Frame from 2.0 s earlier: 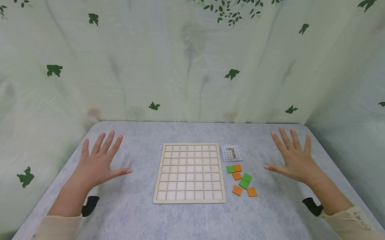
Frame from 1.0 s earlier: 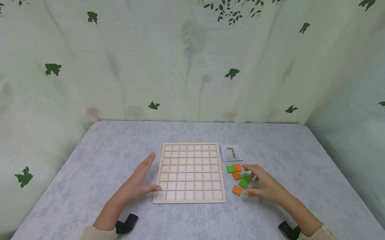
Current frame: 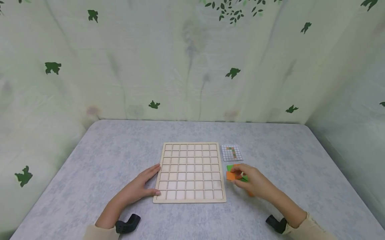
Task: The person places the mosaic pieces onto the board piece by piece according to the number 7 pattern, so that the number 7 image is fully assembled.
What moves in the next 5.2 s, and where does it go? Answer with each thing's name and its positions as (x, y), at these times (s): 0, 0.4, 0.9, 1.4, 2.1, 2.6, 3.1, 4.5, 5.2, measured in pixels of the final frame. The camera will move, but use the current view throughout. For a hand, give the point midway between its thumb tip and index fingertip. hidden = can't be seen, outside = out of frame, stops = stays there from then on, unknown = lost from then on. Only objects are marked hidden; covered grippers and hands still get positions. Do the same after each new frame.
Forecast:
orange square tile: (230, 176) (205, 153) (185, 146) (184, 153) stops
green square tile: (245, 179) (245, 179) (245, 179) (245, 179) (245, 179) (245, 179) (245, 179) (218, 153) (191, 150)
right hand: (225, 177) (200, 154) (180, 146) (178, 153) (182, 146) (214, 152) (239, 170) (214, 154) (186, 150)

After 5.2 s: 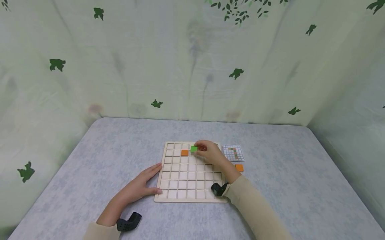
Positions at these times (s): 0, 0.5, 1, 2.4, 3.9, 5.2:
orange square tile: (239, 167) (239, 167) hidden (238, 165) (200, 153) (200, 153)
right hand: (188, 149) (186, 153) (197, 143) (231, 165) (194, 153) (225, 169)

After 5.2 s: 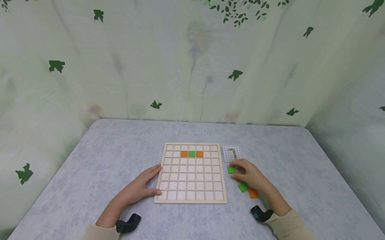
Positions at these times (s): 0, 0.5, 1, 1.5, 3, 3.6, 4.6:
green square tile: (232, 170) (230, 168) (208, 150) (200, 159) stops
orange square tile: (238, 178) (238, 178) (238, 178) (238, 178) (238, 178) (238, 176) (203, 166)
right hand: (224, 169) (222, 168) (202, 151) (192, 159) (229, 172) (230, 177) (196, 167)

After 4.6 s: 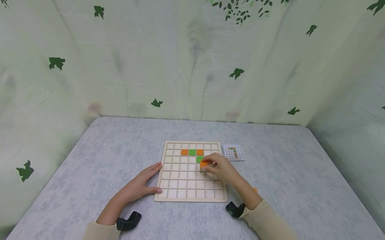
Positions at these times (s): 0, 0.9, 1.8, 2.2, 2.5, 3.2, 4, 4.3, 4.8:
green square tile: (243, 186) (243, 186) (243, 186) (240, 184) (229, 174) (204, 175) (200, 175) stops
right hand: (196, 165) (198, 162) (234, 184) (232, 184) (223, 175) (197, 174) (198, 172) (217, 173) (241, 188)

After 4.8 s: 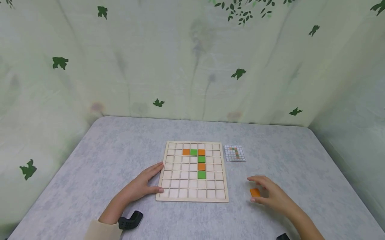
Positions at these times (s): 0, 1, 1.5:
orange square tile: (255, 193) (237, 178) (206, 182)
right hand: (242, 188) (229, 179) (200, 181)

